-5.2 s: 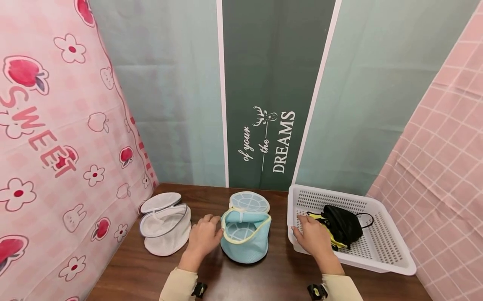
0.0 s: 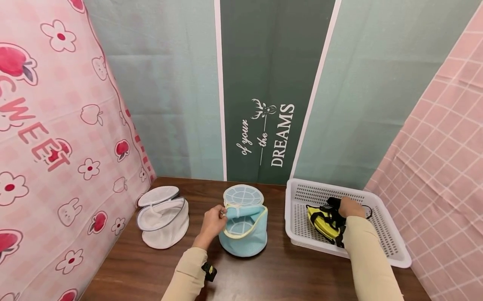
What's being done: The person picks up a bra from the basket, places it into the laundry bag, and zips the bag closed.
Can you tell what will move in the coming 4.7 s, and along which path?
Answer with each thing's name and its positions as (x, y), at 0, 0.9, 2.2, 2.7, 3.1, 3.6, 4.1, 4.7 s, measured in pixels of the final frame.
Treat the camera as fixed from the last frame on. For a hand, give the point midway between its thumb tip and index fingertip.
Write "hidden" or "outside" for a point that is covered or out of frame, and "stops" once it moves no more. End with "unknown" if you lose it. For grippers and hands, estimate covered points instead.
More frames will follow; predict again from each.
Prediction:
black bra: (342, 213) (345, 215) (354, 216) (354, 216) (354, 215) (358, 210) (364, 200) (360, 187)
right hand: (352, 211) (361, 215) (368, 210) unknown

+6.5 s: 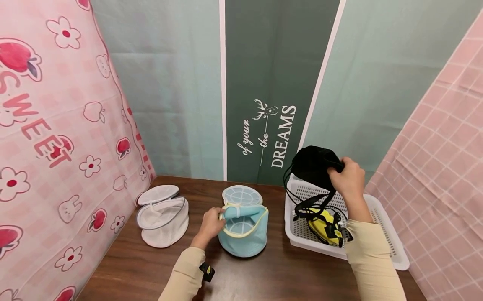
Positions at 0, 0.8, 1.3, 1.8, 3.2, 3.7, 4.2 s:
black bra: (315, 167) (287, 163) (275, 160) (266, 163) (254, 183) (265, 188) (274, 193)
right hand: (342, 166) (312, 163) (300, 159) (290, 160) (272, 181) (282, 186) (291, 187)

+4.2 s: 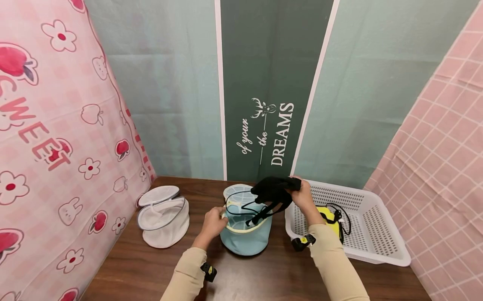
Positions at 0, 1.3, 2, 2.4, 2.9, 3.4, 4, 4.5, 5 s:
black bra: (273, 191) (260, 202) (247, 211) (244, 213) (245, 216) (244, 219) stops
right hand: (290, 185) (275, 192) (260, 198) (257, 202) (256, 208) (253, 213) (255, 213) (262, 213) (260, 215)

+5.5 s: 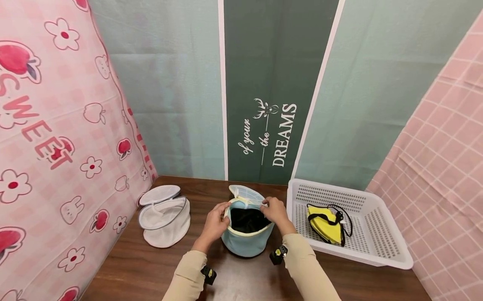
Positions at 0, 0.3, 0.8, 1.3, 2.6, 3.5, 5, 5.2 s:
right hand: (266, 207) (269, 205) (272, 200) (273, 200) (273, 198) stops

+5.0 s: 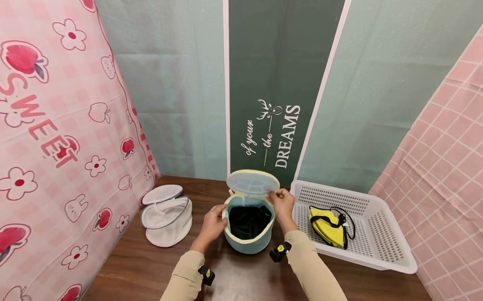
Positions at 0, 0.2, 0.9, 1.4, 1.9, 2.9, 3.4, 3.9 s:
right hand: (276, 194) (275, 196) (275, 199) (277, 201) (279, 204) (275, 205) (273, 202) (274, 208)

